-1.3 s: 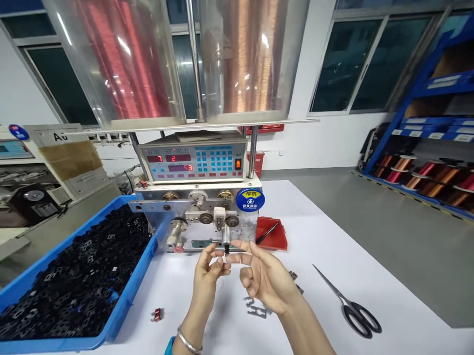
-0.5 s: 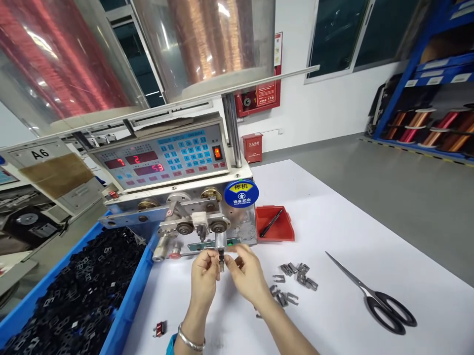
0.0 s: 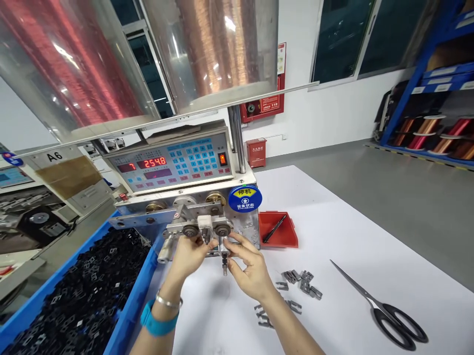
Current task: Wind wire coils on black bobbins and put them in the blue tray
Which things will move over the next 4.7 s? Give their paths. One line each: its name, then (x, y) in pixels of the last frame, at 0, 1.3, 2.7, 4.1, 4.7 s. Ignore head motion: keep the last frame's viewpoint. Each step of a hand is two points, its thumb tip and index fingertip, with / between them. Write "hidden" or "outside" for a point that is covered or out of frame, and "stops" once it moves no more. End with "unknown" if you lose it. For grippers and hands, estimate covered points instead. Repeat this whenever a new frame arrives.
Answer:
black bobbin with red coil: (161, 332) (161, 332) (161, 332) (161, 332) (168, 352)
left hand: (219, 243)/(211, 246) (217, 245)/(208, 257) (213, 242)/(209, 251) (143, 351)/(146, 332) outside
right hand: (231, 258)/(223, 240) (229, 259)/(224, 241) (230, 256)/(223, 242) (202, 341)/(201, 353) outside

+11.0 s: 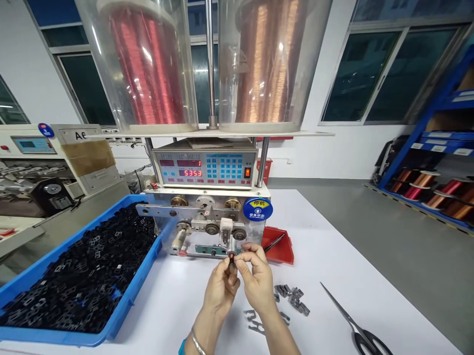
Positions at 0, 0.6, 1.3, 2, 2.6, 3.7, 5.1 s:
stack of U-shaped metal plates: hidden hidden hidden (301, 304) (281, 312) (236, 327) (232, 327)
left hand: (231, 255)/(231, 264) (231, 256)/(226, 270) (220, 312)/(211, 331) (222, 320)/(214, 339) (222, 316)/(216, 333) (232, 318)/(239, 316) (231, 325)/(231, 315)
right hand: (238, 256)/(235, 260) (238, 242)/(227, 254) (233, 256)/(234, 265) (303, 305)/(302, 301) (279, 312)/(270, 304) (243, 335)/(233, 314) (262, 299)/(252, 288)

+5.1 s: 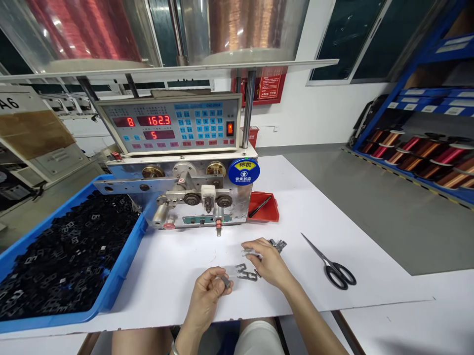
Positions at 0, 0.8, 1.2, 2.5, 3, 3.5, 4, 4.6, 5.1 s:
black coil bobbin: (218, 224) (218, 224) (218, 224) (218, 224) (218, 224) (219, 225) (220, 227) (219, 272) (223, 268)
stack of U-shaped metal plates: (224, 281) (229, 275) (228, 275) (233, 285) hidden hidden hidden hidden hidden
left hand: (223, 280)/(223, 272) (224, 272)/(230, 277) (225, 273)/(228, 285) (231, 278)/(231, 278) (223, 255)/(222, 254) (219, 215)/(217, 222) (223, 216)/(218, 223) (216, 269)/(217, 265) (220, 265)/(222, 257)
right hand: (251, 254)/(241, 247) (236, 278)/(225, 272) (235, 279)/(227, 274) (263, 248)/(257, 249) (240, 249)/(234, 242) (209, 246)/(213, 258) (226, 213)/(224, 208) (220, 270)/(225, 270) (226, 264)/(217, 263)

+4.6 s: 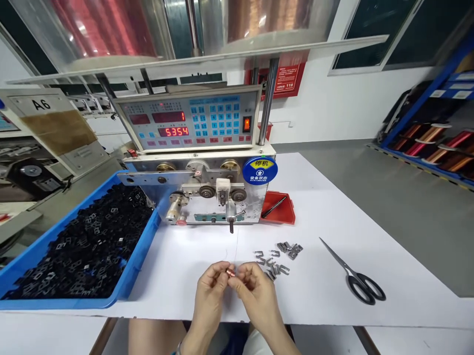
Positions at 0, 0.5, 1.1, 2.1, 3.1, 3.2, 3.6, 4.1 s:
black coil bobbin: (230, 273) (234, 269) (222, 276) (230, 289) (240, 279) (243, 277) (250, 273) (252, 282)
U-shaped metal core piece: hidden hidden (254, 270) (238, 290) hidden hidden hidden hidden
left hand: (227, 270)/(229, 265) (232, 266)/(233, 257) (222, 275)/(222, 266) (229, 292)/(230, 277) (237, 278)/(237, 266) (241, 275)/(242, 265) (253, 270)/(253, 270) (259, 268)/(256, 280)
right hand: (232, 272)/(236, 271) (237, 265)/(229, 264) (259, 265)/(251, 266) (242, 294)/(235, 292) (240, 283)/(237, 279) (242, 281)/(241, 279) (248, 274)/(250, 275) (248, 249)/(245, 254)

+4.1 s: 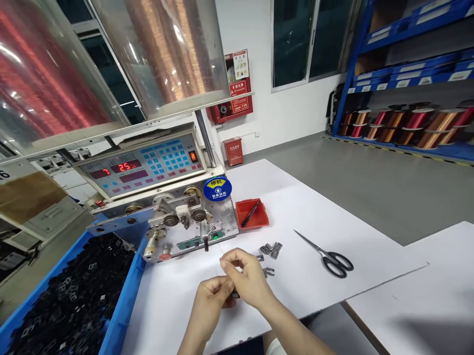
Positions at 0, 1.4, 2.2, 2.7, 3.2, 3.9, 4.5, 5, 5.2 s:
black coil bobbin: (234, 294) (219, 306) (182, 294) (182, 296) (182, 296) (182, 296) (182, 296) hidden hidden
empty black bobbin: hidden hidden hidden hidden (93, 305) (196, 320) (198, 323) (200, 263) (206, 252)
black-handled scissors: (326, 254) (258, 285) hidden hidden (315, 260) stops
left hand: (235, 276)/(238, 290) (224, 287)/(227, 299) (183, 282)/(185, 286) (97, 333)/(102, 325) (89, 311)/(88, 308) (194, 331)/(193, 320) (195, 329)/(198, 318) (200, 265)/(201, 261) (207, 254)/(209, 250)
right hand: (223, 262)/(221, 268) (267, 285)/(248, 282) unknown

